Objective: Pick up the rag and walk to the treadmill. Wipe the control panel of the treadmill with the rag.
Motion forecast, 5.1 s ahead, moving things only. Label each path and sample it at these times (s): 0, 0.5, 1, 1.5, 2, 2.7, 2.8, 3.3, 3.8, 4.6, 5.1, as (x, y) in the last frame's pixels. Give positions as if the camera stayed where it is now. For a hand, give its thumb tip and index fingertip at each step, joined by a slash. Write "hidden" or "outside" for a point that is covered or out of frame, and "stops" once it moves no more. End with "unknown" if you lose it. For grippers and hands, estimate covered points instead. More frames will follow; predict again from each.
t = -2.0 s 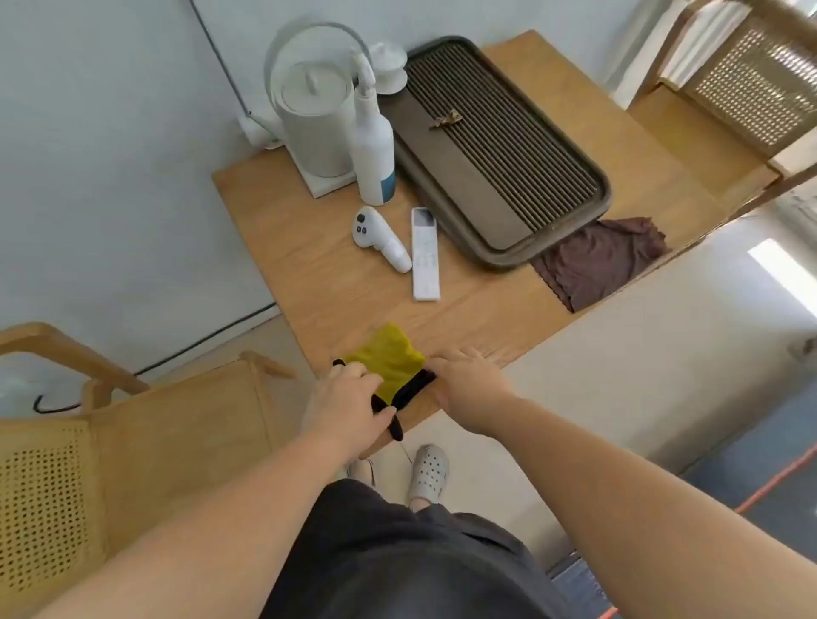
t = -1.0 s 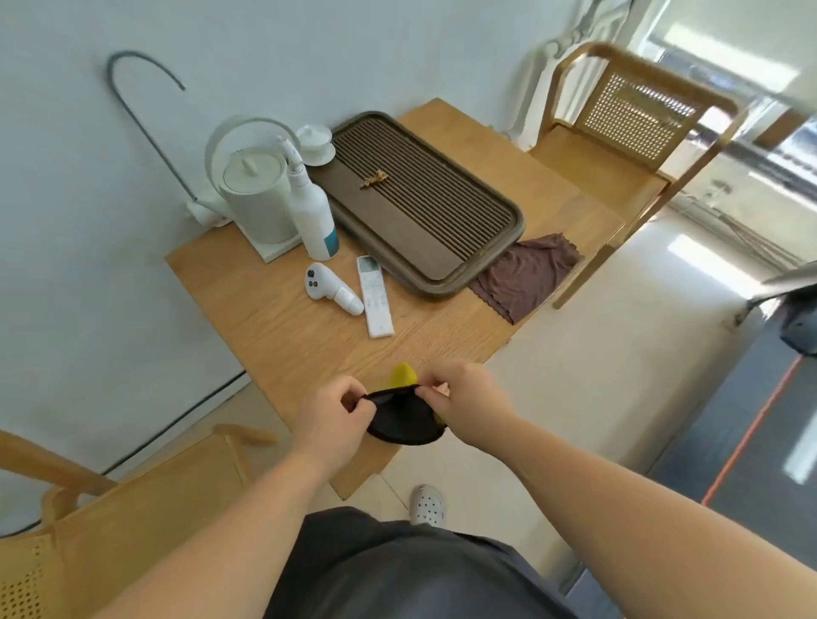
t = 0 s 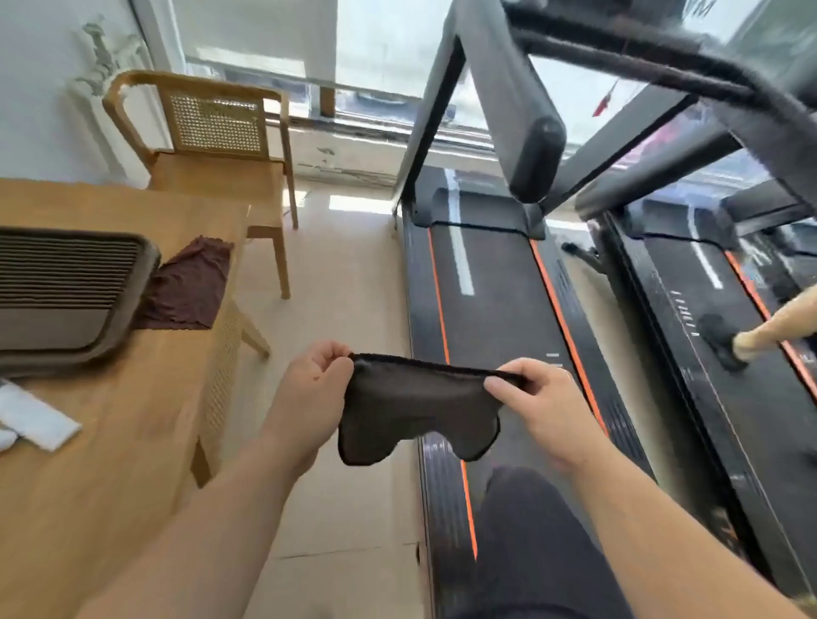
yellow and dark gray rag: (419, 403) (631, 334) (798, 131) (686, 47) (687, 19) (660, 24) (664, 23) (655, 25) (670, 34) (674, 28) (666, 40)
left hand: (346, 364)/(356, 374) (605, 297)/(601, 305) (746, 94)/(755, 94) (646, 34)/(646, 38) (658, 7)/(658, 7) (631, 9)/(631, 8) (626, 16)/(622, 15) (602, 13)/(586, 13) (603, 11)/(582, 15) outside/(584, 12) (609, 1)/(582, 16)
right hand: (485, 386)/(488, 391) (666, 309)/(663, 310) outside (721, 32)/(720, 32) (707, 2)/outside (660, 5)/outside (653, 11)/outside (634, 14)/(641, 9) (659, 32)/(654, 29) (649, 25)/(647, 19) (659, 53)/(639, 39)

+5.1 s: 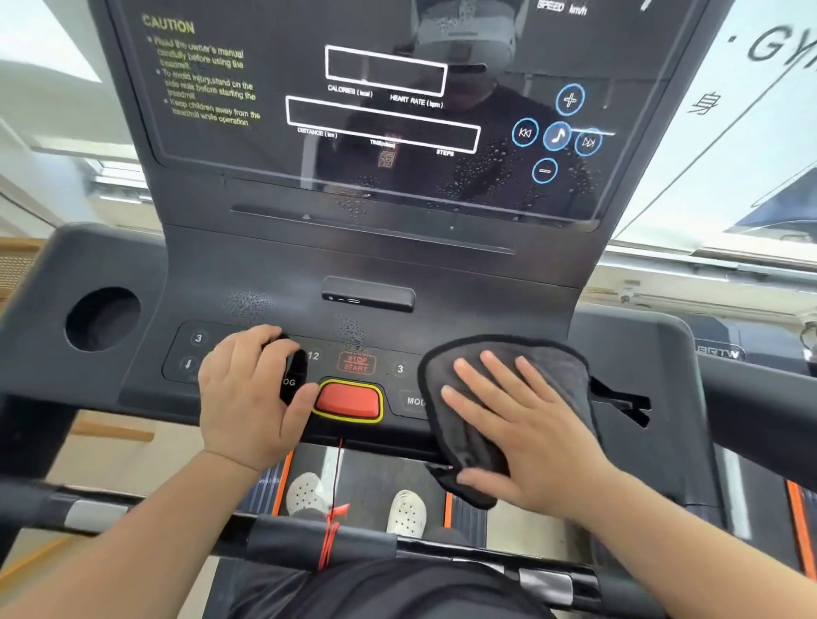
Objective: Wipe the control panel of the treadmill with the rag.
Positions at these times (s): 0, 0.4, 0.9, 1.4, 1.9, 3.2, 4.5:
yellow and dark gray rag: (506, 411) (472, 380) (504, 369) (499, 400) (471, 400) (310, 358) (271, 355)
left hand: (311, 364)/(288, 349) (312, 365)/(289, 350) (311, 365)/(289, 351) (311, 365)/(290, 352) (310, 365)/(289, 352) (161, 345)/(169, 305) (97, 325)/(112, 285)
right hand: (458, 469)/(450, 387) (408, 412)/(410, 328) (447, 383)/(487, 307) (464, 479)/(455, 411) (404, 440)/(422, 367) (200, 359)/(308, 310) (198, 325)/(278, 287)

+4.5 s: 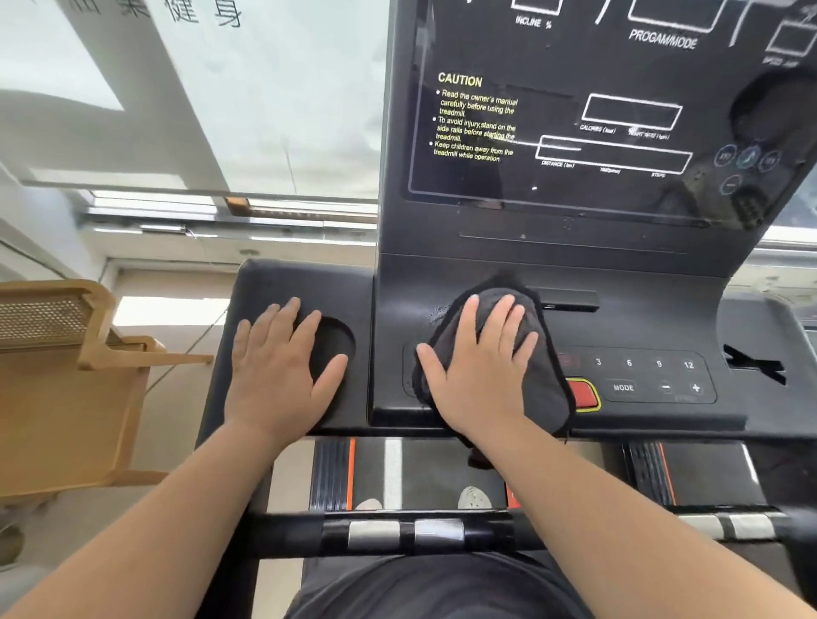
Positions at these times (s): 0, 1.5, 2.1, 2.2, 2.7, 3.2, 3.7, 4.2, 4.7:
yellow and dark gray rag: (493, 364) (463, 354) (482, 363) (461, 358) (512, 373) (443, 389) (435, 350) (486, 357) (478, 369)
left hand: (337, 355)/(312, 316) (331, 348)/(312, 316) (331, 347)/(312, 309) (331, 347)/(312, 309) (330, 349)/(312, 310) (329, 348)/(311, 312) (331, 342)/(309, 310) (350, 324)/(322, 283) (340, 314)/(322, 283)
right hand: (426, 344)/(472, 303) (400, 337)/(453, 285) (424, 377)/(448, 310) (395, 356)/(434, 291) (464, 404)/(464, 345) (415, 440)/(383, 399) (369, 359)/(388, 297) (428, 347)/(460, 288) (428, 415)/(414, 349)

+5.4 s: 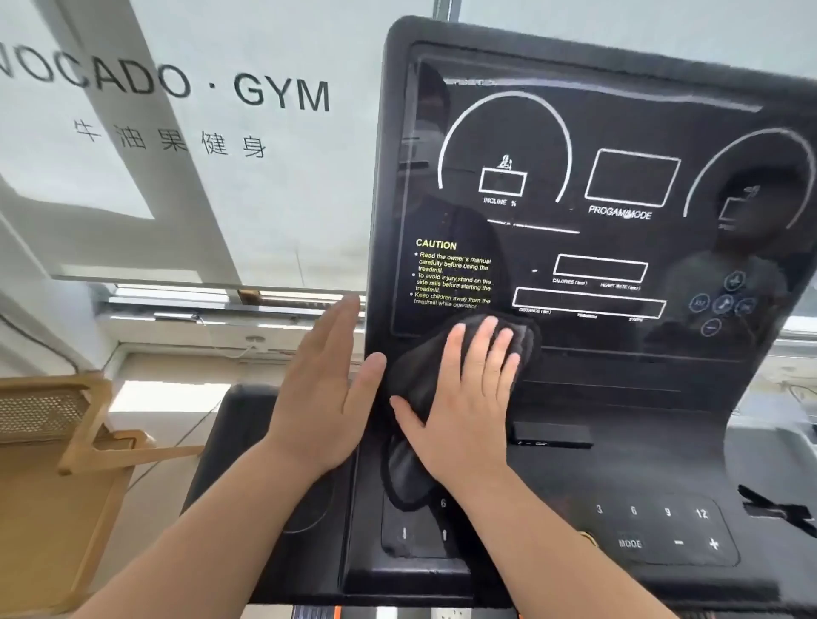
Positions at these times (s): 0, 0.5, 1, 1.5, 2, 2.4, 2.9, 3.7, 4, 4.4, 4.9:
yellow and dark gray rag: (457, 406) (511, 236) (504, 324) (486, 168) (538, 238) (454, 194) (598, 226) (579, 232) (480, 168) (525, 334) (570, 188)
left hand: (373, 352)/(356, 294) (370, 329)/(375, 287) (369, 330)/(389, 284) (363, 318)/(389, 286) (350, 321)/(378, 291) (345, 312)/(382, 290) (395, 350)/(384, 290) (401, 378)/(369, 286) (400, 367)/(375, 288) (411, 380)/(366, 291) (422, 374)/(364, 288)
right hand: (401, 394)/(468, 323) (429, 238)/(484, 146) (453, 364)/(435, 305) (417, 191)/(445, 84) (473, 275)/(482, 183) (395, 235)/(391, 132) (529, 231)/(579, 138) (518, 222)/(563, 141) (422, 152)/(463, 64) (476, 349)/(472, 286) (498, 188)/(550, 93)

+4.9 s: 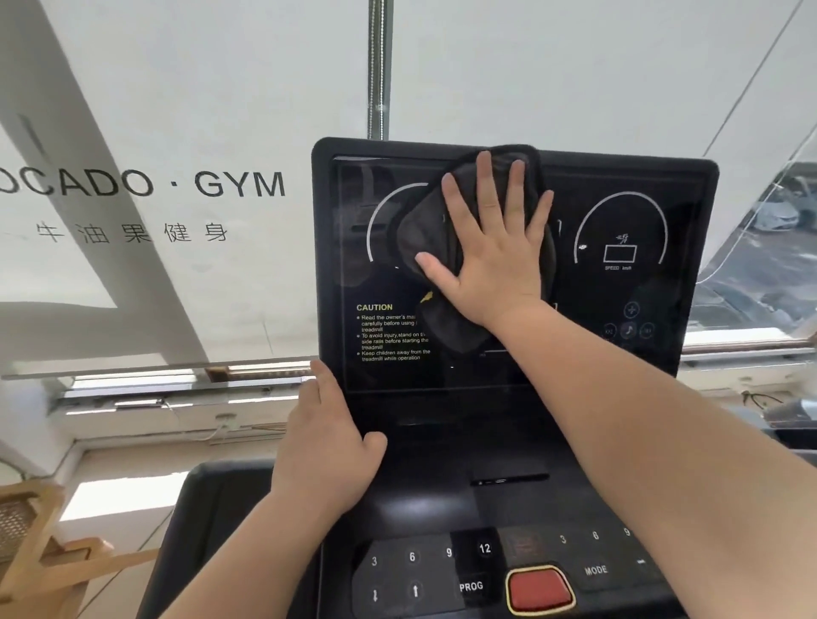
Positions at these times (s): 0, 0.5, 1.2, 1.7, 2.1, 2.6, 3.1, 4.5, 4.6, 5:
yellow and dark gray rag: (479, 249) (524, 351) (542, 353) (591, 243) (581, 339) (567, 262) (650, 264) (632, 413) (625, 429) (624, 440)
left hand: (374, 426)/(314, 351) (421, 404)/(345, 340) (480, 409)/(434, 339) (480, 397)/(438, 327) (473, 395)/(435, 337) (494, 389)/(442, 335) (501, 396)/(449, 326) (523, 463)/(483, 413) (510, 479)/(469, 424) (476, 503)/(438, 437)
right hand: (421, 254)/(450, 178) (484, 386)/(459, 333) (508, 392)/(486, 342) (535, 258)/(557, 182) (541, 366)/(530, 309) (519, 265)/(546, 194) (607, 255)/(646, 198) (592, 439)/(606, 377) (566, 458)/(578, 392) (605, 451)/(598, 403)

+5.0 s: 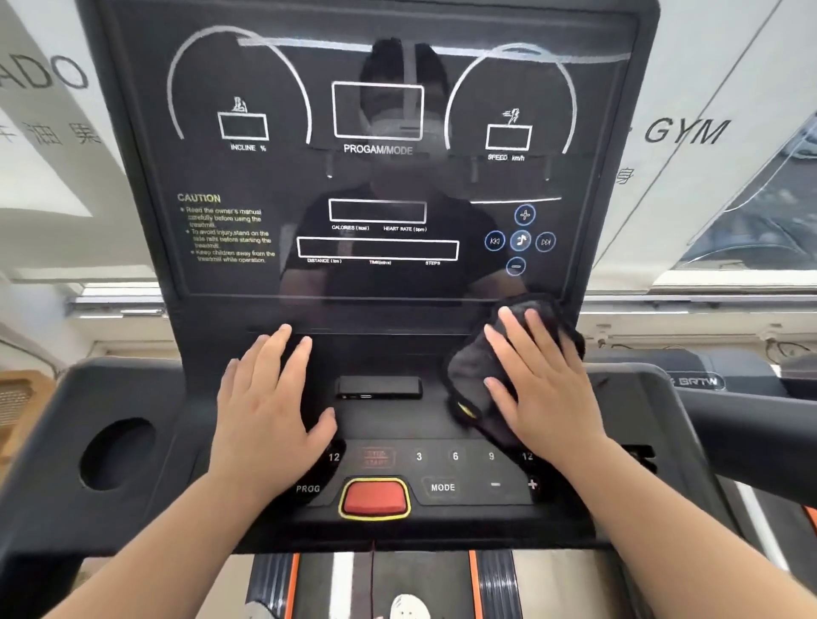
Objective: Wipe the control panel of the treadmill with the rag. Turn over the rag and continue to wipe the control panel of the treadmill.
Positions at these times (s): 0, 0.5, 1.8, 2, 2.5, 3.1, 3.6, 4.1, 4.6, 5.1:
yellow and dark gray rag: (513, 366) (423, 363) (437, 358) (513, 290) (474, 315) (498, 375) (488, 420) (496, 397) (516, 390) (495, 498)
left hand: (325, 415)/(299, 348) (280, 405)/(240, 335) (278, 385)/(262, 323) (315, 374)/(304, 314) (350, 327)/(326, 267) (440, 362)/(421, 308) (464, 351)/(478, 368) (434, 335)/(429, 343) (439, 400)/(438, 407) (462, 474)/(463, 458)
right hand: (491, 376)/(493, 325) (365, 385)/(346, 324) (413, 341)/(474, 297) (457, 268)/(522, 223) (427, 342)/(440, 276) (475, 348)/(472, 331) (471, 385)/(495, 348) (545, 369)/(577, 375) (574, 435)/(598, 427) (516, 465)/(529, 456)

